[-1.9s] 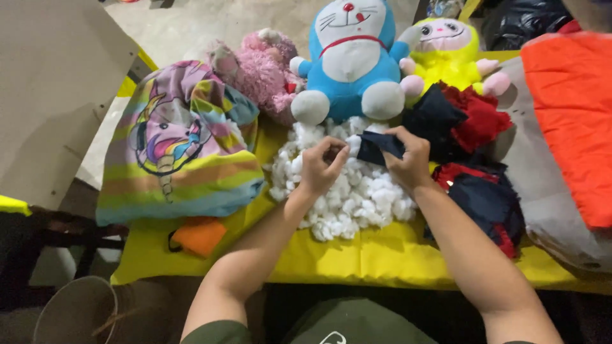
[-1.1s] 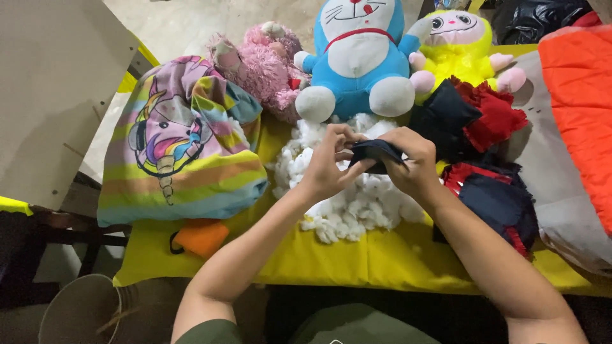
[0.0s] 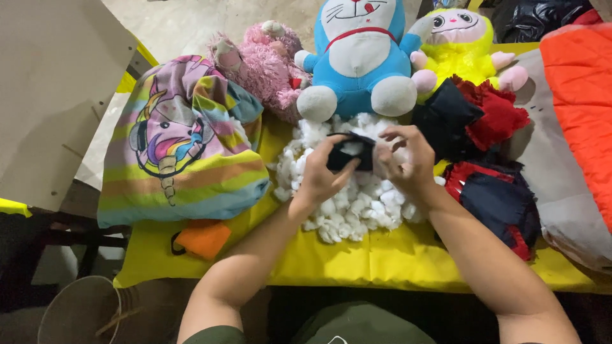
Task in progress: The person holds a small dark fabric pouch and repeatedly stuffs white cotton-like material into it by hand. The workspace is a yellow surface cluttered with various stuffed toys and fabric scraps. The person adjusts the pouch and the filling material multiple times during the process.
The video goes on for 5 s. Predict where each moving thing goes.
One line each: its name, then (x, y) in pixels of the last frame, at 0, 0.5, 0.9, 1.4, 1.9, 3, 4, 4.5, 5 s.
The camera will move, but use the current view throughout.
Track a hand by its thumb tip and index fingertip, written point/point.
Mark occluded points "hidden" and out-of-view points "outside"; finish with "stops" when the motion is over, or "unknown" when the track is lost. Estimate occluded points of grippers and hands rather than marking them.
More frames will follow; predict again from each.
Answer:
small dark fabric pouch: (351, 154) (346, 151) (349, 156) (363, 158) (363, 155) (357, 150) (362, 154) (363, 153) (358, 160)
left hand: (356, 158)/(348, 137) (354, 155)/(344, 147) (356, 154)/(346, 149) (364, 163)/(362, 156) (365, 162)/(358, 152) (355, 156)/(355, 138) (351, 153)/(354, 135) (368, 167)/(347, 118) (343, 151)/(350, 140)
right hand: (379, 142)/(385, 134) (362, 156)/(358, 149) (364, 157)/(359, 145) (383, 146)/(376, 141) (386, 144)/(392, 131) (362, 155)/(367, 144) (388, 149)/(371, 146) (376, 143)/(378, 145) (365, 175)/(365, 128)

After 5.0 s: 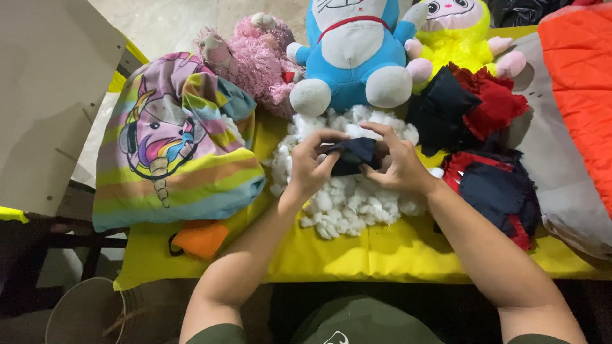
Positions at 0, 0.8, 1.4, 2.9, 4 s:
small dark fabric pouch: (353, 155) (362, 153) (359, 157) (324, 133) (339, 146)
left hand: (337, 146)/(344, 134) (371, 159)/(370, 139) (367, 170)/(364, 146) (329, 138)/(322, 127) (348, 151)/(341, 135)
right hand: (361, 170)/(358, 122) (382, 142)/(376, 143) (372, 140)/(366, 141) (364, 144)/(361, 138) (365, 144)/(361, 145)

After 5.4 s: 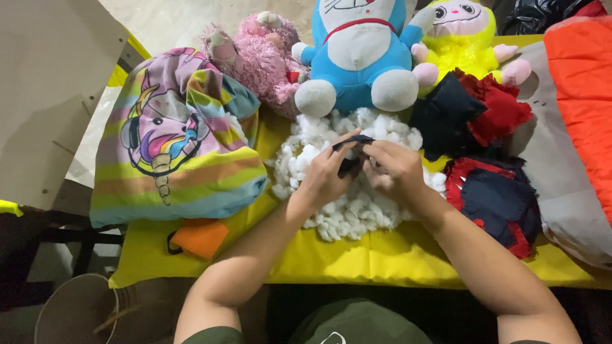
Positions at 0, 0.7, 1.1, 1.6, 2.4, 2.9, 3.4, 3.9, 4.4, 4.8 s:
small dark fabric pouch: (351, 153) (353, 153) (353, 153) (352, 152) (344, 146) (329, 140) (333, 142) (337, 145) (343, 150) (337, 145)
tuft of white stuffing: hidden hidden hidden hidden hidden hidden (373, 140) (364, 143) (364, 157) (368, 146)
left hand: (362, 160)/(360, 143) (361, 163)/(364, 142) (358, 160)/(363, 141) (359, 161)/(364, 142) (351, 154)/(350, 132) (334, 141)/(334, 131) (342, 144)/(336, 135) (349, 148)/(348, 135) (349, 155)/(360, 148) (358, 155)/(354, 133)
right hand: (362, 157)/(360, 151) (366, 152)/(360, 149) (368, 160)/(357, 157) (356, 164)/(358, 160) (369, 155)/(358, 150) (368, 143)/(373, 120) (379, 142)/(378, 136) (373, 142)/(369, 138) (363, 155)/(360, 154) (381, 144)/(383, 140)

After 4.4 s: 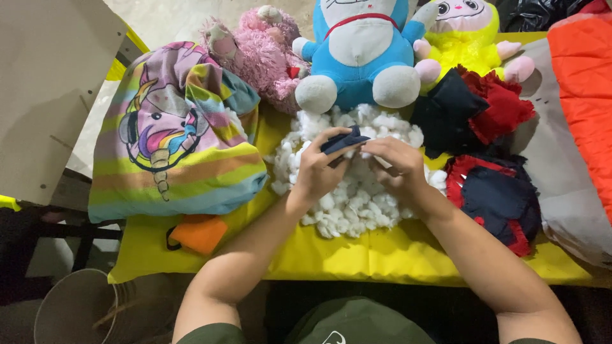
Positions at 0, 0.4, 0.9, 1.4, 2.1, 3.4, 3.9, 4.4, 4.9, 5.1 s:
small dark fabric pouch: (342, 146) (337, 141) (338, 138) (354, 152) (351, 148) (347, 143) (332, 137) (322, 135) stops
tuft of white stuffing: (363, 154) (368, 143) (370, 136) hidden hidden hidden hidden hidden hidden hidden
left hand: (349, 151)/(360, 145) (357, 152)/(353, 129) (343, 144)/(345, 124) (362, 162)/(369, 142) (353, 155)/(364, 135) (348, 148)/(358, 127) (340, 139)/(340, 124) (329, 136)/(326, 123) stops
right hand: (363, 152)/(359, 151) (381, 141)/(383, 136) (373, 139)/(378, 142) (364, 145)/(365, 149) (364, 149)/(363, 146) (365, 152)/(362, 140) (369, 149)/(370, 153) (367, 145)/(371, 139) (356, 152)/(356, 145) (355, 159)/(359, 154)

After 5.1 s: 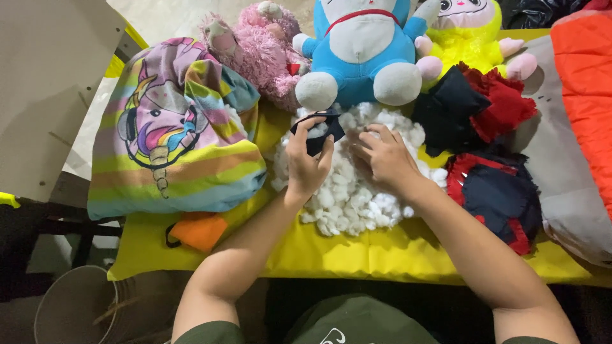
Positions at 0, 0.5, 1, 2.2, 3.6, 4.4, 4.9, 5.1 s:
small dark fabric pouch: (319, 131) (321, 133) (343, 144) (334, 140) (353, 151) (356, 152) stops
tuft of white stuffing: hidden (371, 138) (365, 151) (408, 137) (355, 151) hidden hidden hidden
left hand: (327, 134)/(323, 121) (330, 136)/(326, 123) (362, 158)/(358, 141) (348, 141)/(346, 130) (360, 158)/(367, 137) (361, 155)/(371, 142) stops
right hand: (355, 156)/(360, 151) (368, 139)/(368, 139) (368, 145)/(367, 143) (406, 131)/(414, 132) (373, 150)/(369, 150) (370, 150)/(373, 159) (370, 155)/(369, 154) (366, 158)/(366, 154)

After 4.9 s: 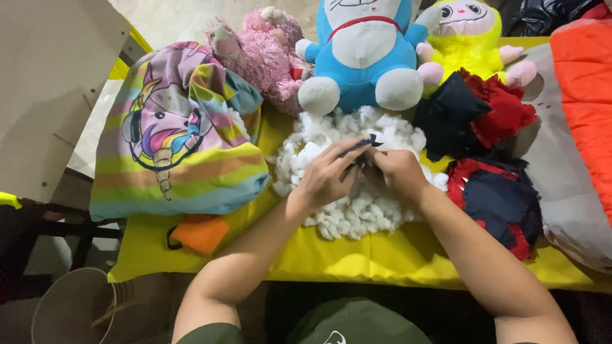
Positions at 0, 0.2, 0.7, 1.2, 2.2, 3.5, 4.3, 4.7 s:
left hand: (363, 159)/(372, 146) (363, 156)/(377, 146) (359, 155)/(371, 148) (359, 154)/(364, 145) (359, 155)/(350, 154) (362, 158)/(358, 150) (355, 151)/(355, 146) (356, 156)/(355, 143)
right hand: (372, 160)/(371, 159) (368, 163)/(368, 158) (363, 166)/(363, 154) (369, 151)/(372, 149) (364, 157)/(372, 151) (370, 151)/(372, 152) (365, 161)/(394, 128) (386, 153)/(368, 148)

